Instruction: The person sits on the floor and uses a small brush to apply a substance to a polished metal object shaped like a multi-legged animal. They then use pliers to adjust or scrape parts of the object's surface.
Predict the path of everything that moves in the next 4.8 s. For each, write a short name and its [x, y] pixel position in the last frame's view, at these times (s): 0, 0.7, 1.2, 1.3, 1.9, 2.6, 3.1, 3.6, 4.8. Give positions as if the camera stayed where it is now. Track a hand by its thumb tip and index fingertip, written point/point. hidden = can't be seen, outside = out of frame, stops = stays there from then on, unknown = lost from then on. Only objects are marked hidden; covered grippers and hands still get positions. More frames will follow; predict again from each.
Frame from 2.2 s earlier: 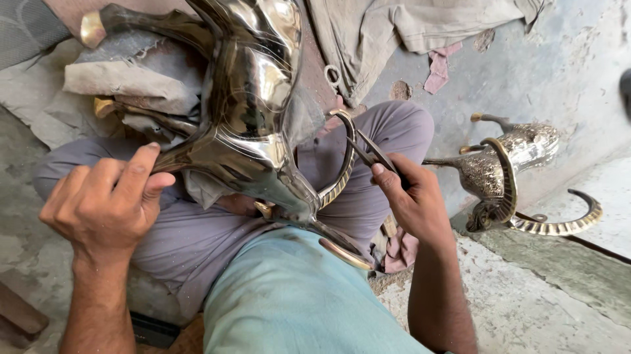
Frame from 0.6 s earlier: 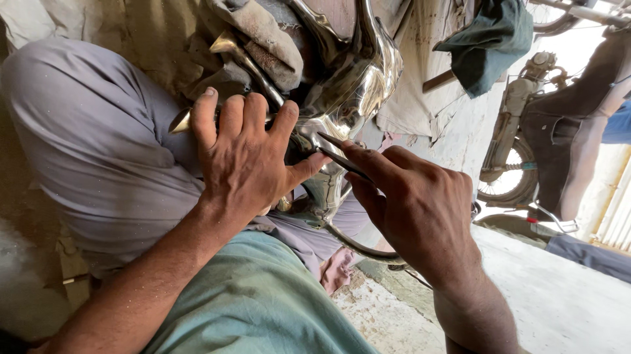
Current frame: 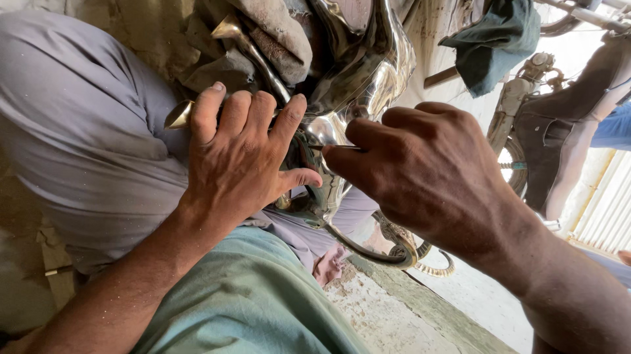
polished brass ibex figurine: [340, 103] [337, 106] [335, 102] [334, 103] [328, 111] [338, 130] [331, 138] [331, 134] [332, 122]
two-pronged metal divider tool: [337, 148] [352, 166] [332, 166] [329, 166] [342, 157] [419, 214] [337, 221] [339, 208] [335, 189]
left hand: [323, 185]/[296, 98] [329, 179]/[291, 96] [329, 180]/[294, 98] [327, 180]/[293, 98] [325, 180]/[289, 97] [328, 185]/[324, 126] [318, 198]/[316, 133] [318, 191]/[316, 131] [324, 192]/[325, 129]
right hand: [358, 153]/[343, 156] [350, 194]/[365, 168] [334, 198]/[342, 167] [335, 190]/[341, 164] [352, 163]/[347, 151] [392, 229]/[416, 184] [327, 253]/[351, 224] [328, 235]/[355, 208] [341, 222]/[348, 193]

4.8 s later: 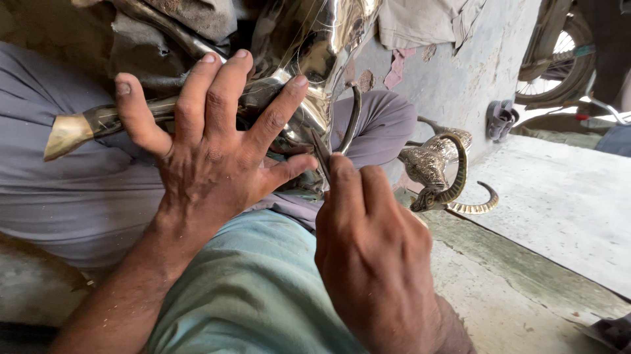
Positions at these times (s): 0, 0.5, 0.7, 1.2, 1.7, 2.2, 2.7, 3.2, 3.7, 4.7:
polished brass ibex figurine: [301, 67] [301, 64] [304, 63] [309, 62] [311, 63] [310, 65] [309, 64] [311, 62] [312, 66] [312, 76]
two-pronged metal divider tool: [323, 157] [327, 176] [331, 181] [330, 168] [339, 166] [340, 169] [340, 168] [339, 165] [343, 152] [345, 162]
left hand: [312, 163]/[295, 78] [299, 173]/[294, 92] [294, 172]/[288, 91] [315, 164]/[283, 62] [326, 164]/[276, 64] [320, 163]/[274, 65] [318, 164]/[276, 63] [319, 164]/[279, 61] [295, 171]/[285, 76] [274, 179]/[270, 89]
right hand: [340, 197]/[341, 160] [328, 203]/[316, 184] [338, 201]/[316, 188] [338, 203]/[327, 183] [345, 209]/[356, 175] [340, 205]/[354, 168] [339, 205]/[355, 168] [342, 206]/[353, 166] [373, 181]/[338, 157] [338, 197]/[353, 156]

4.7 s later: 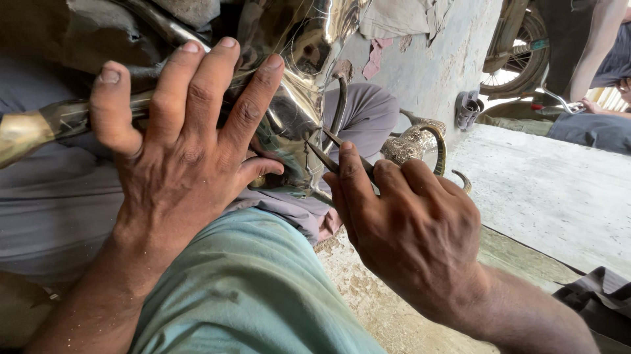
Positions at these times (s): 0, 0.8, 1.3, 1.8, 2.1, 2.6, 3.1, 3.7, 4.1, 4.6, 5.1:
polished brass ibex figurine: [301, 67] [290, 46] [296, 54] [299, 54] [300, 56] [299, 64] [292, 68] [282, 78] [274, 84] [278, 73] [285, 65]
two-pronged metal divider tool: [337, 157] [345, 181] [337, 180] [328, 176] [326, 175] [326, 173] [347, 156] [316, 143] [340, 140] [362, 138] [354, 141]
left hand: [261, 176]/[258, 81] [305, 172]/[279, 59] [291, 168]/[271, 63] [288, 165]/[270, 64] [286, 171]/[267, 70] [264, 174]/[259, 80] [262, 176]/[252, 85] [264, 179]/[239, 82] [260, 170]/[232, 67] [237, 99]/[183, 55] [237, 96]/[192, 54]
right hand: [331, 194]/[345, 151] [339, 208]/[342, 181] [330, 211]/[348, 165] [322, 209]/[338, 165] [318, 212]/[338, 165] [326, 212]/[330, 167] [382, 168]/[337, 149] [367, 160]/[366, 159] [340, 162]/[356, 145] [361, 149]/[362, 121] [360, 157]/[360, 133]

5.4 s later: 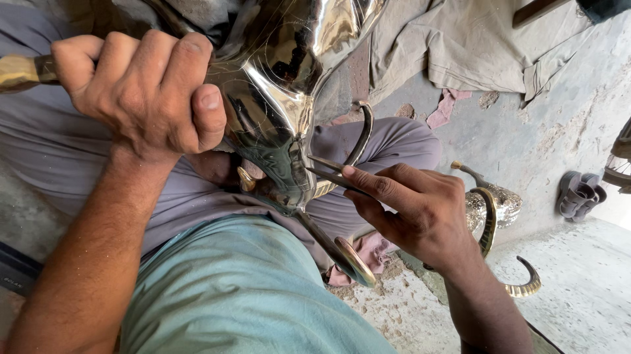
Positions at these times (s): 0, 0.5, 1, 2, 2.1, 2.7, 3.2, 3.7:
polished brass ibex figurine: [276, 79] [282, 76] [284, 78] [285, 78] [283, 78] [288, 77] [291, 70] [280, 65]
two-pronged metal divider tool: [340, 174] [340, 173] [339, 171] [340, 176] [343, 170] [339, 181] [337, 177] [327, 166]
left hand: [201, 95]/[196, 47] [202, 92]/[198, 57] [211, 91]/[201, 54] [206, 91]/[198, 59] [206, 91]/[196, 59] [208, 90]/[197, 65] [219, 76]/[207, 65] [234, 69]/[213, 66]
right hand: [351, 199]/[346, 170] [361, 186]/[332, 170] [368, 186]/[333, 171] [373, 192]/[329, 177] [360, 192]/[331, 171] [377, 194]/[351, 184] [377, 192]/[345, 187] [360, 181]/[348, 166]

